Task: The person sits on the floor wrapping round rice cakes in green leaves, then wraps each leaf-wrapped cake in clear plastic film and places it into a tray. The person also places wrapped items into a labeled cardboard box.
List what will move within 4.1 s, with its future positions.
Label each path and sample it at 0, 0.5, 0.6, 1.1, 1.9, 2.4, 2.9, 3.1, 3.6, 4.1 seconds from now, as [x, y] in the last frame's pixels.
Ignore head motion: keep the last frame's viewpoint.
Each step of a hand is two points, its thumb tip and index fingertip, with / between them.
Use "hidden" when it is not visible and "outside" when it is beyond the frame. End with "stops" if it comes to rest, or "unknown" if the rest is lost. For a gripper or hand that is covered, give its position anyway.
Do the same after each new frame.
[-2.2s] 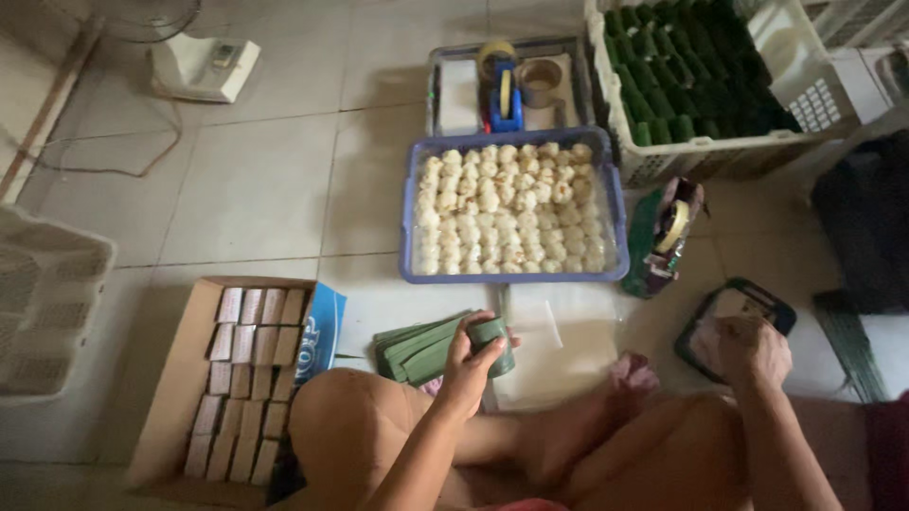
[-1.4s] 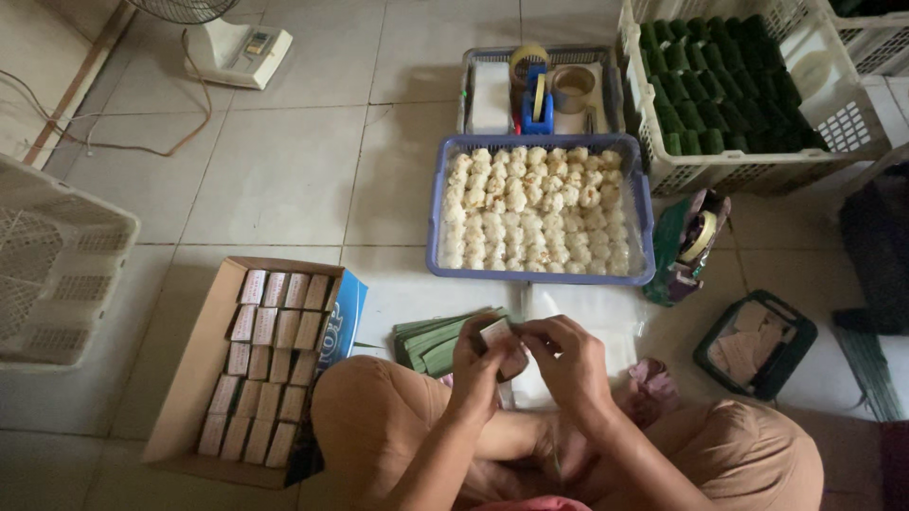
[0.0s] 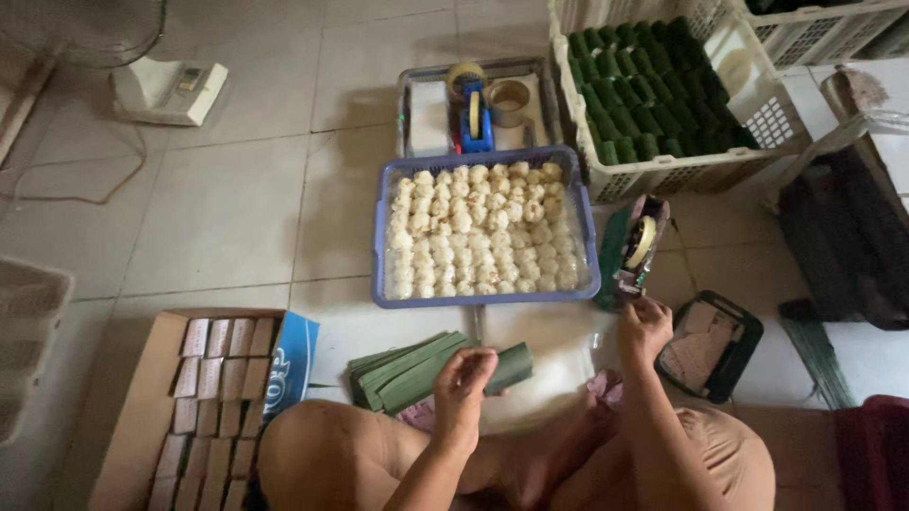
leaf-wrapped rice cake: [503, 368] [482, 350] [475, 354] [405, 367] [243, 435] hidden hidden hidden hidden hidden
clear plastic film sheet: hidden hidden hidden hidden hidden hidden [495, 381] [475, 366] [427, 310] [401, 194]
small pink paper label: hidden [482, 345] [468, 348] [406, 362] hidden hidden hidden hidden hidden hidden
left hand: [489, 358]/[490, 356] [477, 374]/[474, 364] [468, 370]/[461, 360] [402, 389]/[392, 361] [256, 420]/[258, 413] [434, 353]/[422, 376] [474, 373]/[461, 367] [463, 372]/[461, 368] [388, 280]/[389, 279] [408, 221]/[408, 223]
right hand: [627, 294]/[636, 295] [501, 355]/[500, 327] [482, 361]/[497, 333] [417, 369]/[412, 341] [453, 349]/[457, 324] [554, 341]/[559, 330] [540, 350]/[542, 337] [535, 354]/[535, 342] [519, 358]/[518, 349] [516, 351]/[516, 340]

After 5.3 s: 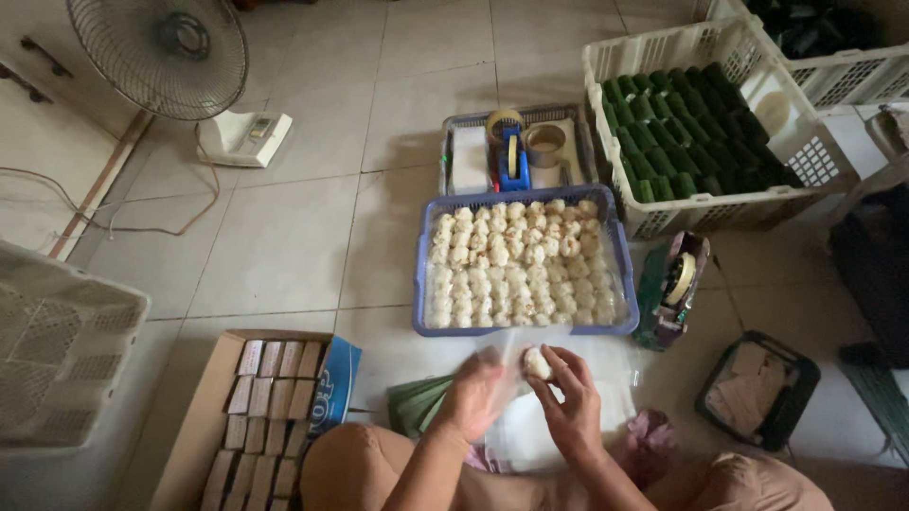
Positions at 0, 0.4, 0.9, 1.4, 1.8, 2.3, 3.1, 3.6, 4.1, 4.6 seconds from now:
green leaf wrapper: [433, 407] [433, 407] [433, 407] [433, 407] [433, 407] [462, 380] [516, 401] [509, 375] [513, 387] [577, 360]
round white rice cake: [537, 363] [506, 388] [488, 377] [509, 384] [516, 399] [548, 379] hidden hidden hidden hidden
clear plastic film sheet: [514, 361] [509, 368] [498, 355] [521, 354] [513, 394] [534, 373] hidden hidden hidden hidden
clear plastic film sheet: hidden hidden hidden hidden hidden hidden hidden hidden [562, 352] [529, 346]
left hand: [495, 366]/[502, 355] [495, 367]/[494, 335] [508, 374]/[487, 343] [521, 385]/[527, 362] [498, 379]/[517, 383] [435, 393]/[426, 393] [497, 373]/[502, 363] [510, 388]/[488, 349] [515, 386]/[494, 356] [531, 340]/[513, 353]
right hand: [533, 380]/[542, 345] [511, 411]/[505, 384] [526, 401]/[536, 361] [522, 397]/[521, 364] [518, 408]/[527, 374] [546, 380]/[549, 364] [527, 399]/[519, 393] [513, 388]/[524, 364] [523, 393]/[535, 377] [573, 356]/[581, 344]

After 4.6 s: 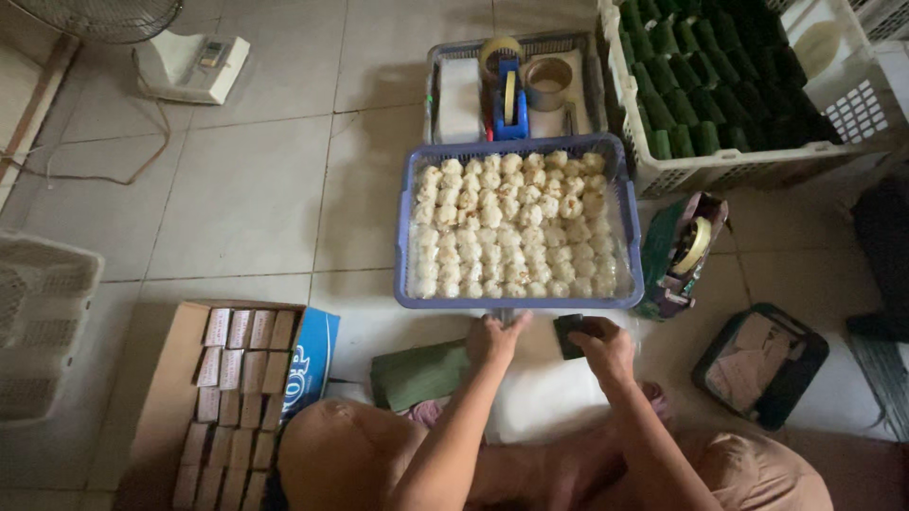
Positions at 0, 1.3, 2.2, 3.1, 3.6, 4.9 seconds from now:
green leaf wrapper: [574, 336] [444, 480] [532, 393] [460, 483] outside [562, 406]
clear plastic film sheet: [523, 319] [515, 340] hidden hidden hidden hidden
small pink paper label: hidden hidden hidden [746, 365] [529, 378] hidden
left hand: [524, 312]/[505, 325] [482, 374]/[473, 350] [510, 364]/[496, 336] [494, 391]/[484, 362] [502, 393]/[492, 358] [533, 358]/[527, 354]
right hand: [569, 330]/[578, 316] [508, 370]/[515, 360] [721, 368]/[741, 366] [741, 349]/[762, 351] [545, 386]/[548, 363] [683, 286]/[687, 287]

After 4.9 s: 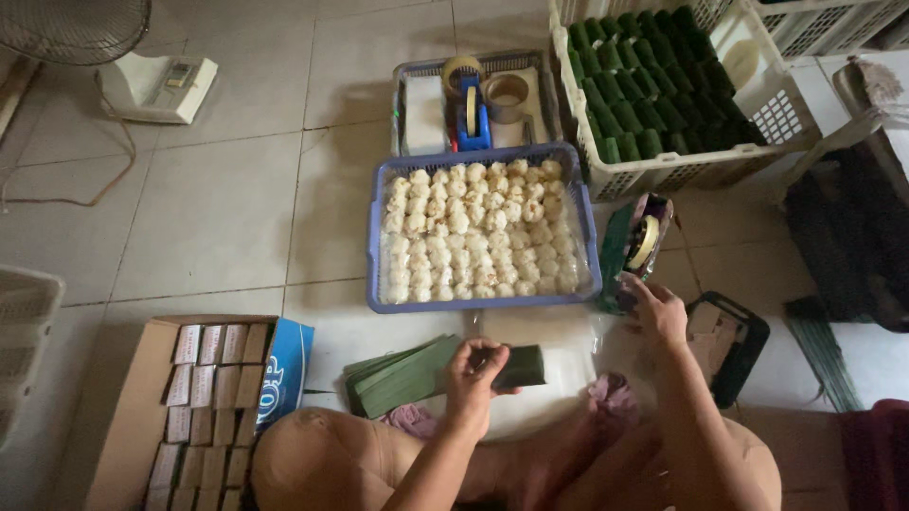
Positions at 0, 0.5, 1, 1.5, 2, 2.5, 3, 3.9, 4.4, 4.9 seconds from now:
green leaf wrapper: [513, 366] [518, 363] [495, 355] [447, 402] [244, 417] [235, 444] hidden hidden hidden hidden
clear plastic film sheet: hidden hidden hidden hidden hidden hidden [514, 403] [382, 291] [519, 175] [556, 191]
small pink paper label: hidden hidden [495, 348] [448, 401] hidden hidden hidden hidden hidden hidden
left hand: [501, 352]/[496, 349] [515, 359]/[508, 351] [491, 378]/[489, 375] [452, 418]/[440, 397] [269, 414]/[238, 413] [210, 412]/[233, 417] [489, 392]/[444, 375] [362, 277]/[361, 279] [504, 196]/[509, 179] [560, 191]/[555, 199]
right hand: [637, 279]/[641, 280] [633, 298]/[637, 299] [524, 356]/[520, 360] [483, 394]/[468, 379] [382, 391]/[382, 341] [475, 353]/[478, 331] [548, 355]/[551, 349] [513, 366]/[510, 365] [504, 375]/[503, 368] [502, 377]/[497, 370]

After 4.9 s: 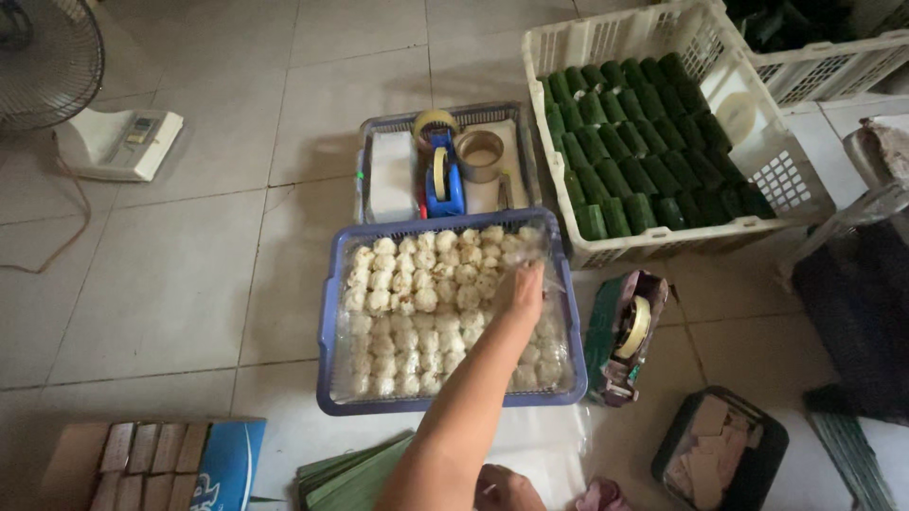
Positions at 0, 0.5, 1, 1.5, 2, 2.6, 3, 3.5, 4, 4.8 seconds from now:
green leaf wrapper: [362, 481] [362, 481] [362, 481] [362, 481] [362, 481] [362, 481] [370, 488] outside outside outside
round white rice cake: [535, 280] [510, 396] [434, 508] outside outside [469, 489] [484, 493] outside hidden hidden
clear plastic film sheet: [534, 264] [506, 371] [442, 484] [405, 498] [415, 497] [465, 486] [466, 481] outside hidden hidden
left hand: [538, 264]/[534, 272] [511, 398]/[495, 377] [391, 509]/[407, 447] outside/[396, 484] outside/[437, 493] [449, 476]/[445, 462] [325, 492]/[313, 476] [329, 485]/[355, 499] [401, 463]/[416, 473] [423, 503]/[413, 462]
right hand: [473, 491]/[468, 480] [510, 449]/[527, 414] outside/[440, 491] outside/[428, 499] outside/[436, 505] [482, 495]/[479, 468] [482, 497]/[481, 470] outside/[410, 510] outside/[419, 506] outside/[447, 490]

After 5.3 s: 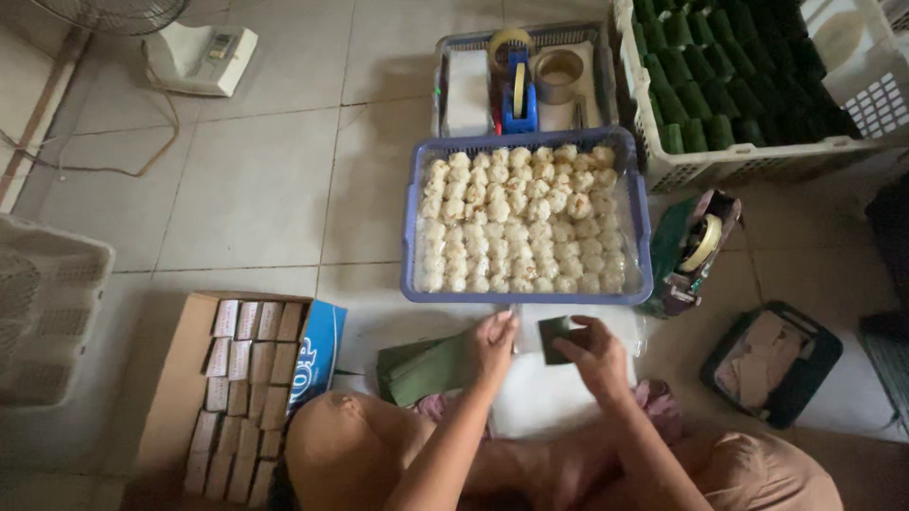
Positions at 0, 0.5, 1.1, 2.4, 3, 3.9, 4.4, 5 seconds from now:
green leaf wrapper: [560, 341] [571, 326] [555, 332] [534, 365] [524, 361] [482, 402] [482, 394] [549, 368]
clear plastic film sheet: [575, 317] [536, 323] [483, 326] [530, 350] hidden hidden hidden hidden
small pink paper label: hidden hidden hidden hidden [755, 367] [513, 353] [492, 356] hidden
left hand: [513, 308]/[509, 306] [520, 307]/[518, 310] [466, 329]/[459, 333] [534, 352]/[519, 324] [520, 352]/[517, 332] [502, 380]/[489, 340] [507, 362]/[489, 329] [528, 345]/[531, 342]
right hand: [558, 340]/[572, 319] [566, 325]/[572, 310] [557, 320]/[566, 302] [561, 356]/[557, 344] [750, 372]/[765, 376] [528, 363]/[534, 348] [522, 372]/[519, 357] [610, 325]/[631, 299]

